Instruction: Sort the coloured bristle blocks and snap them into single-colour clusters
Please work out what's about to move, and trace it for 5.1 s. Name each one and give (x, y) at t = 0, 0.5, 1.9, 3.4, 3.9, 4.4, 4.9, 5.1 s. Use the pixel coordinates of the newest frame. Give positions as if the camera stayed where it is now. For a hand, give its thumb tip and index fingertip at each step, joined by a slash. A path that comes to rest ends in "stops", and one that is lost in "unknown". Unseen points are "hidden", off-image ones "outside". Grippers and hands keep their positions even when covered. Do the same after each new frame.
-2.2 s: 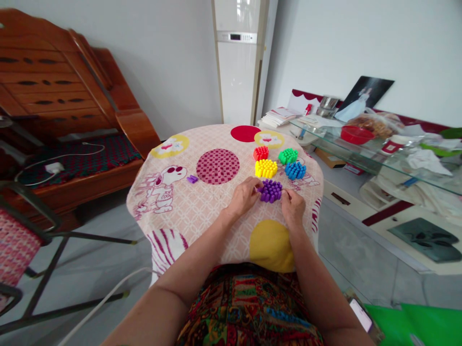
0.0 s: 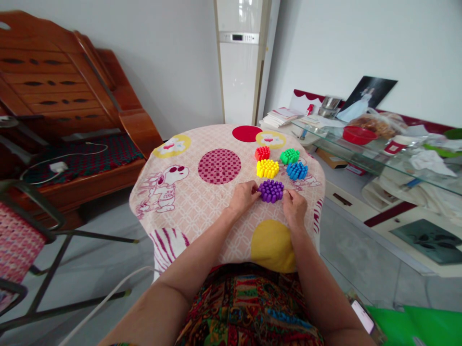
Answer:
cluster of purple blocks: (271, 190) (271, 190) (217, 169) (214, 171) (214, 171) hidden hidden hidden
cluster of red blocks: (262, 153) (262, 153) (262, 153) (262, 153) (233, 153) (222, 159) hidden hidden
cluster of green blocks: (289, 156) (289, 156) (289, 156) (285, 160) (251, 161) (237, 176) (250, 173) (235, 171)
left hand: (258, 194)/(258, 192) (254, 198)/(255, 187) (218, 165)/(211, 145) (210, 154)/(210, 151) (214, 155)/(216, 153) (216, 150)/(218, 148) (210, 166)/(212, 166) (221, 162)/(224, 158)
right hand: (286, 192)/(282, 197) (286, 192)/(282, 197) (238, 154)/(237, 145) (294, 149)/(299, 150) (238, 153)/(236, 149) (234, 170)/(228, 170) (259, 171)/(258, 165) (238, 171)/(234, 160)

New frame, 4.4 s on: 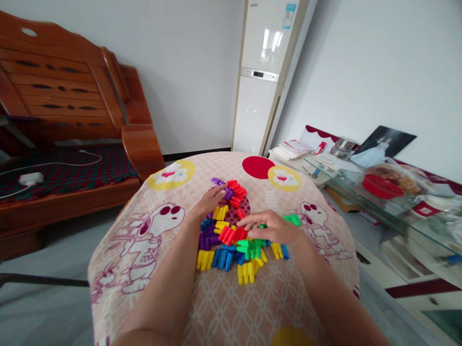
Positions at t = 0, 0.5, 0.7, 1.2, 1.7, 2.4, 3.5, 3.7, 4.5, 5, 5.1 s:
cluster of green blocks: (253, 245) (263, 225) (247, 228) hidden hidden hidden hidden hidden hidden hidden hidden
left hand: (226, 192)/(228, 186) (215, 210)/(217, 206) (229, 207)/(233, 199) (213, 199)/(216, 193) (208, 190)/(213, 198) (206, 191)/(208, 196) (207, 204)/(206, 197) unknown
right hand: (249, 236)/(240, 229) (275, 226)/(274, 214) (251, 229)/(248, 209) (245, 185)/(244, 178) (220, 204)/(211, 200) (240, 208)/(240, 204) (260, 208)/(258, 201) (266, 203)/(266, 196) (258, 208)/(253, 204) (255, 229)/(250, 225) (259, 224)/(256, 220)

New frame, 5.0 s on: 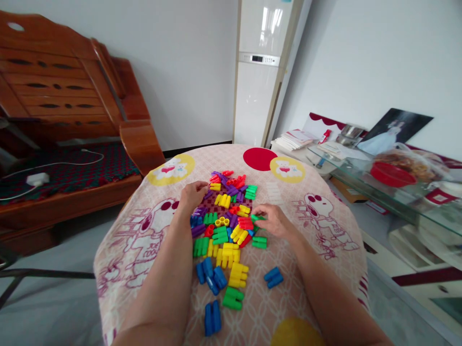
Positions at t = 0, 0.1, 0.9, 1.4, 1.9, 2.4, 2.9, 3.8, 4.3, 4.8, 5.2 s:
green block: (256, 218) (259, 214) (307, 190) stops
green block: (251, 189) (251, 189) (251, 189) (251, 189) (251, 189) (251, 189) (255, 196) (320, 183) (311, 189) stops
green block: hidden hidden (248, 196) (248, 196) (279, 192) (271, 199) stops
left hand: (207, 188)/(208, 185) (207, 187)/(207, 185) (207, 188)/(207, 186) (207, 188)/(208, 186) (206, 188)/(208, 186) (206, 188)/(207, 186) (206, 189)/(208, 186) (207, 188)/(207, 186) (207, 189)/(208, 186) (211, 211)/(215, 205) (214, 215)/(219, 208)
right hand: (257, 222)/(251, 218) (261, 216)/(258, 212) (310, 188)/(314, 184) (250, 200)/(245, 192) (273, 196)/(273, 198) (267, 193)/(264, 187) (254, 199)/(251, 194) (323, 186)/(320, 184) (313, 185)/(311, 183) (252, 205)/(249, 207) (239, 215)/(235, 216)

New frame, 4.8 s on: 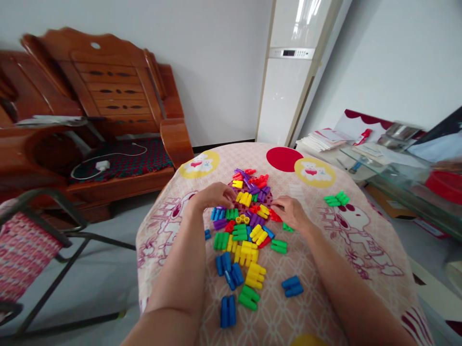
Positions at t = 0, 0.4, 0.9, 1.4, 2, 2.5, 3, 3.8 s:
green block: (240, 233) (240, 233) (252, 223) (262, 214) (356, 190) hidden hidden hidden
left hand: (233, 207)/(236, 202) (235, 211)/(239, 205) (239, 193)/(238, 192) stops
right hand: (273, 206)/(270, 207) (260, 214)/(256, 215) (241, 227)/(247, 224) (265, 212)/(264, 215) (362, 192)/(358, 188) (351, 193)/(349, 190) (333, 197)/(337, 188) (306, 194)/(302, 190)

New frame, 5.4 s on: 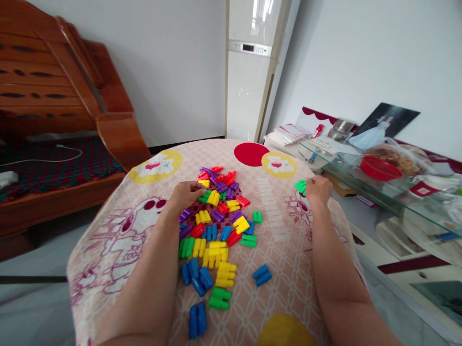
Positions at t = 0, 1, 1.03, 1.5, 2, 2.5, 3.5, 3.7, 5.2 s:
green block: (257, 216) (257, 216) (257, 216) (257, 216) (255, 208) (297, 186) hidden hidden hidden
green block: hidden (222, 196) (222, 196) (225, 200) (225, 197) (225, 198) (240, 190) (256, 186) hidden
left hand: (209, 191)/(205, 192) (220, 202)/(222, 191) (220, 202)/(221, 192) (217, 195)/(220, 189) (222, 200)/(224, 197) (223, 200)/(224, 198) (239, 199)/(236, 197) (237, 200)/(237, 197) (188, 185)/(191, 183)
right hand: (307, 179)/(303, 184) (241, 206)/(239, 208) (241, 206)/(239, 208) (259, 204)/(258, 206) (258, 208)/(258, 208) (299, 187)/(300, 187) (241, 196)/(242, 198) (259, 187)/(258, 188) (205, 240)/(206, 242)

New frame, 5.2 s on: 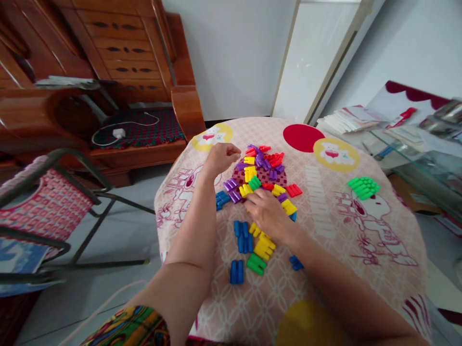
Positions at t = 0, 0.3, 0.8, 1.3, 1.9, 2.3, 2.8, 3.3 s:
green block: (256, 263) (256, 263) hidden hidden (302, 184) hidden hidden hidden
left hand: (238, 158)/(240, 156) (239, 158)/(241, 156) (242, 159)/(243, 157) (253, 166)/(254, 165) (258, 179)/(264, 178) stops
right hand: (248, 210)/(247, 213) (279, 190)/(277, 191) (245, 284)/(242, 287) (260, 220)/(253, 222) (309, 185)/(302, 181) (293, 187)/(288, 179) (302, 190)/(297, 187) (365, 184)/(363, 185)

